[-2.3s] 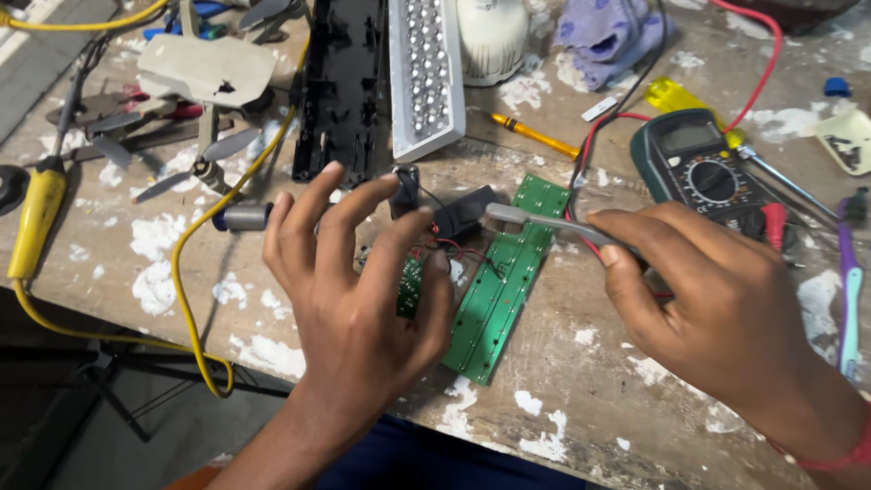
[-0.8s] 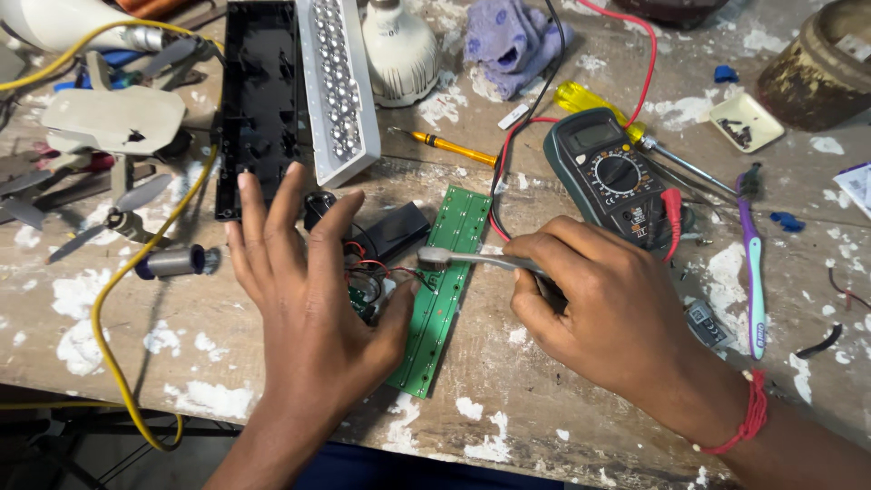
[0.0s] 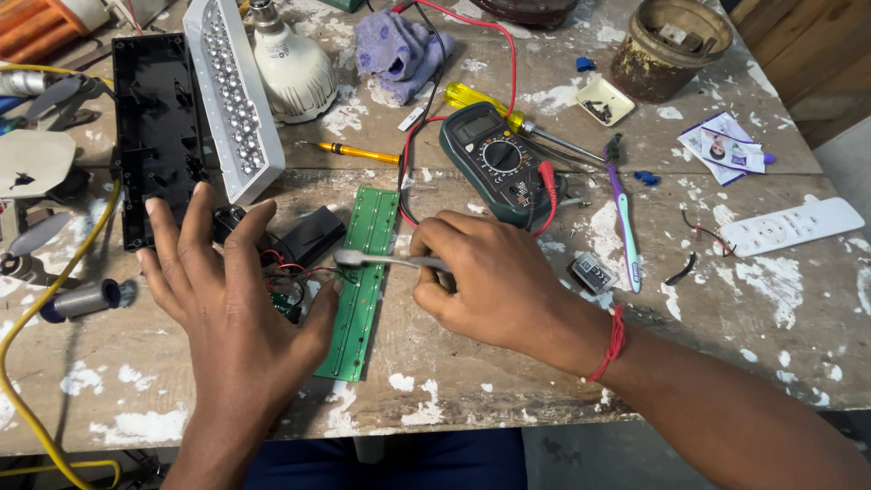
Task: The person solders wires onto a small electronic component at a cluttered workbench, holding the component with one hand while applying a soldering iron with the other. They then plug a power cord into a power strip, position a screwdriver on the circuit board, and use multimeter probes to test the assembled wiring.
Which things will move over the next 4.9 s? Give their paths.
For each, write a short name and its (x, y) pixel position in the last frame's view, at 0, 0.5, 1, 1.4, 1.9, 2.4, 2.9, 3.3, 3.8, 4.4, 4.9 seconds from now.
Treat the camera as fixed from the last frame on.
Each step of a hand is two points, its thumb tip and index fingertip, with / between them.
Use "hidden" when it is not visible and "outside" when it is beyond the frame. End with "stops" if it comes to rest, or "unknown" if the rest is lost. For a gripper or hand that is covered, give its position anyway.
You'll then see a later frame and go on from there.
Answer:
grey toothbrush: (406, 261) (410, 265) (401, 265) (407, 259) (408, 260) (410, 251) (411, 252) (410, 265) (408, 274) (407, 275) (417, 242)
left hand: (330, 288)/(265, 207) (333, 284)/(243, 193) (328, 276)/(242, 191) (327, 275)/(249, 193) (325, 276)/(251, 194) (325, 280)/(251, 197) (326, 279)/(253, 196) (312, 284)/(253, 195) stops
right hand: (424, 278)/(426, 253) (423, 279)/(425, 254) (417, 283)/(419, 256) (424, 282)/(429, 254) (425, 284)/(432, 258) (428, 274)/(433, 249) (428, 270)/(434, 249) (436, 279)/(437, 259) (431, 287)/(430, 263) (437, 287)/(431, 263) (439, 261)/(440, 239)

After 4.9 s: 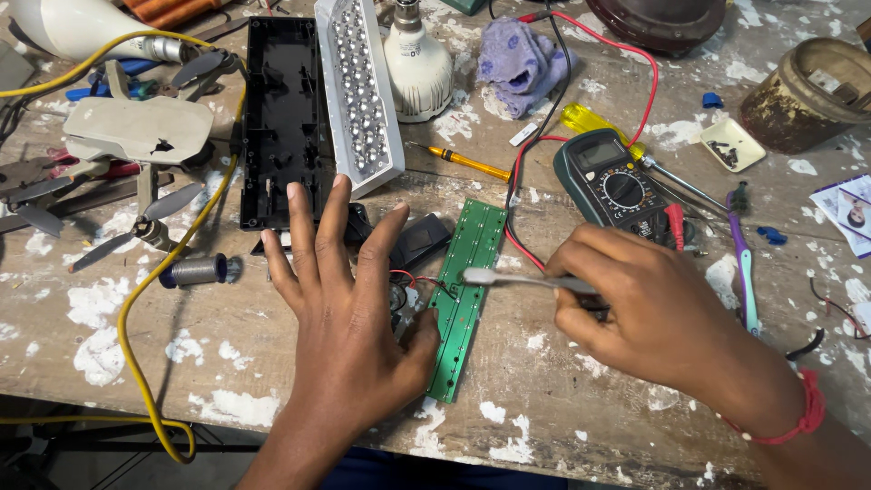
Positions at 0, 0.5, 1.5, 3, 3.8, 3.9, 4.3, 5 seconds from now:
grey toothbrush: (536, 280) (514, 294) (514, 286) (529, 274) (514, 305) (520, 297) (524, 302) (530, 285)
left hand: (428, 314)/(396, 207) (429, 315)/(398, 209) (436, 314)/(434, 289) (435, 317)/(432, 301) stops
right hand: (559, 306)/(562, 281) (533, 316)/(540, 290) (535, 315)/(543, 284) (545, 299)/(556, 276) (530, 326)/(543, 300) (533, 321)/(547, 295) (541, 325)/(557, 302) (545, 308)/(555, 290)

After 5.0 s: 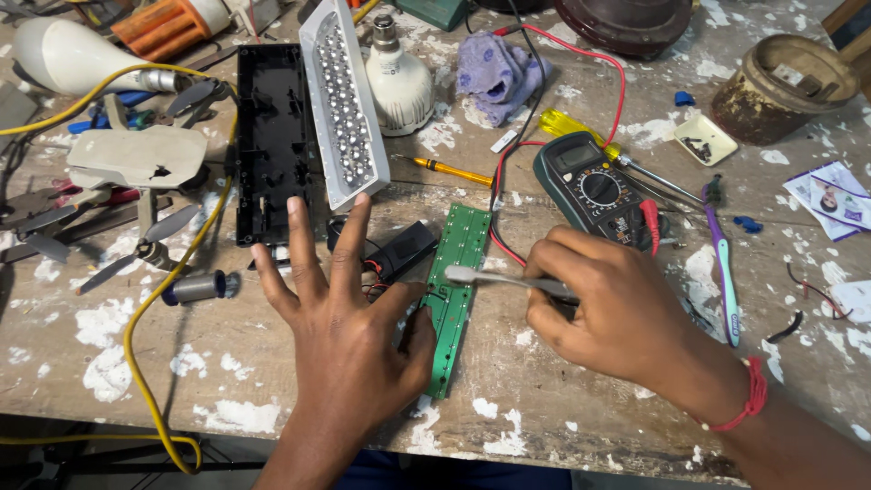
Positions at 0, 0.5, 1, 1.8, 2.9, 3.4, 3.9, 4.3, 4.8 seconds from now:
grey toothbrush: (514, 280) (494, 286) (503, 271) (501, 312) (504, 268) (498, 273) (499, 281) (513, 273) (518, 269)
left hand: (423, 319)/(419, 298) (424, 317)/(423, 294) (419, 315)/(419, 269) (401, 323)/(411, 297) (428, 312)/(410, 295) (428, 315)/(418, 289) (425, 313)/(404, 306) stops
right hand: (529, 301)/(538, 283) (510, 302)/(520, 287) (517, 297)/(527, 277) (521, 330)/(530, 307) (519, 295)/(528, 276) (512, 293)/(520, 277) (518, 301)/(526, 285) (531, 302)/(538, 283) (529, 296)/(541, 276)

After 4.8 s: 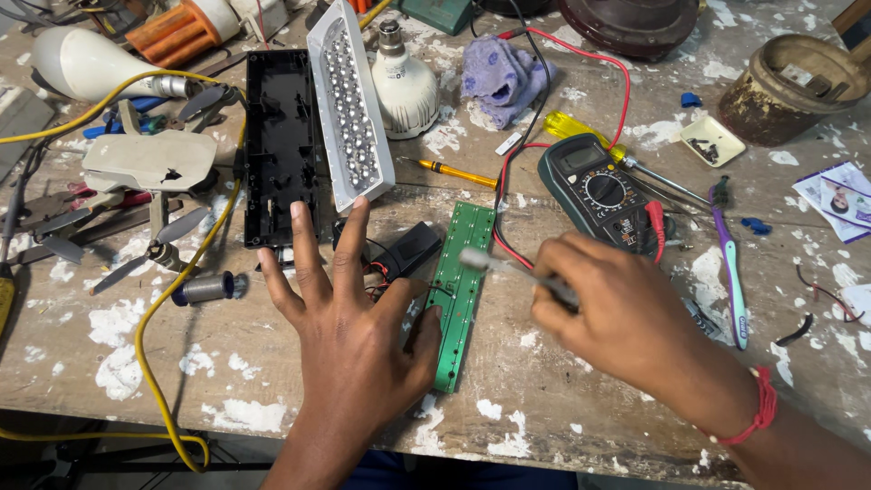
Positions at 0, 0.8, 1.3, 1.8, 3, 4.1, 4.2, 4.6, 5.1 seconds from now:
grey toothbrush: (523, 271) (510, 253) (485, 279) (507, 253) (504, 256) (522, 244) (509, 248) (509, 243) (525, 252)
right hand: (534, 298)/(546, 278) (523, 277)/(534, 262) (507, 291)/(509, 271) (522, 274)/(533, 259) (517, 276)/(527, 262) (530, 267)/(538, 250) (521, 269)/(529, 252) (519, 262)/(529, 248) (539, 274)/(549, 259)

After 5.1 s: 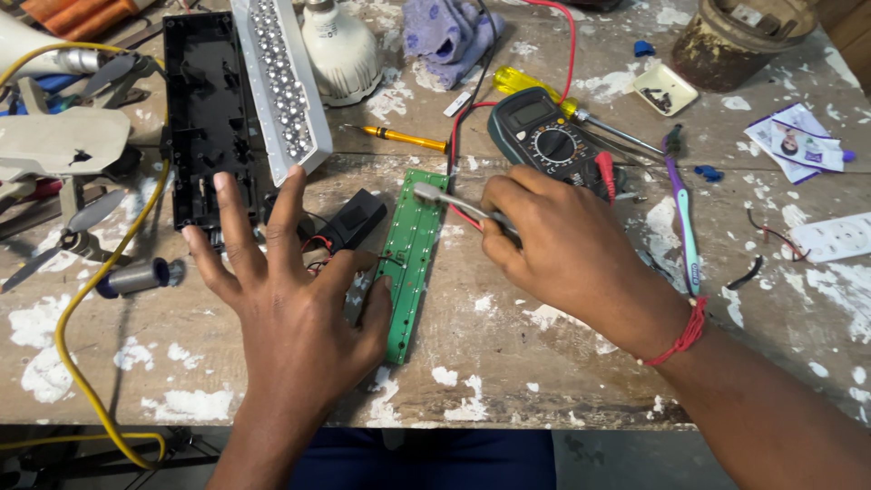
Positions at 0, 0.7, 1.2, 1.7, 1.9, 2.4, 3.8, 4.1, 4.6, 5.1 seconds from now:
grey toothbrush: (471, 208) (472, 239) (465, 261) (469, 243) (451, 253) (486, 199) (636, 120) hidden hidden hidden
red and black multimeter probe leads: (569, 16) (569, 16) (569, 16) (569, 16) (569, 16) (569, 16) (569, 16) (569, 16) (569, 16) outside
left hand: (376, 291)/(357, 286) (379, 286)/(357, 277) (377, 285)/(359, 272) (377, 282)/(359, 269) (377, 283)/(362, 268) (379, 282)/(365, 257) (465, 95)/(419, 95) (452, 75)/(410, 87) (441, 58)/(405, 71) (428, 54)/(398, 71)
right hand: (486, 229)/(496, 214) (491, 259)/(502, 238) (488, 282)/(494, 259) (488, 264)/(490, 241) (474, 273)/(483, 252) (509, 217)/(507, 203) (630, 143)/(644, 137) (603, 78)/(620, 70) outside outside

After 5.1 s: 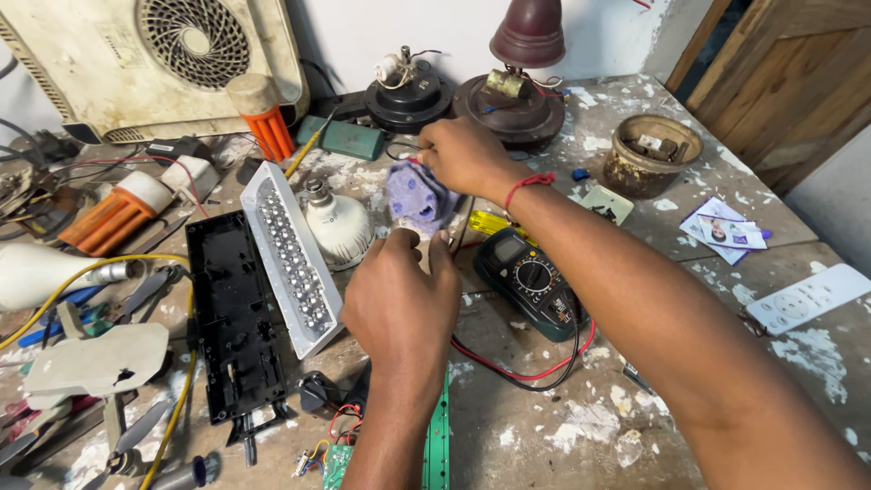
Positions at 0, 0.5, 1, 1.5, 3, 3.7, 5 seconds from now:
red and black multimeter probe leads: (423, 147) (486, 140) (450, 240) (502, 267) (420, 241) (429, 241) (386, 243)
purple patterned cloth: (421, 193) (448, 180) (485, 297) stops
left hand: (439, 241)/(415, 253) (459, 227)/(445, 221) (429, 216)/(459, 218) (515, 266)/(520, 287) (400, 233)/(392, 229) (422, 240)/(410, 221) (328, 234)/(341, 229)
right hand: (420, 156)/(423, 149) (504, 144)/(506, 149) (465, 303)/(474, 284) (570, 192)/(525, 200) (502, 335)/(487, 259) (494, 262)/(495, 236) (655, 396)/(615, 356)

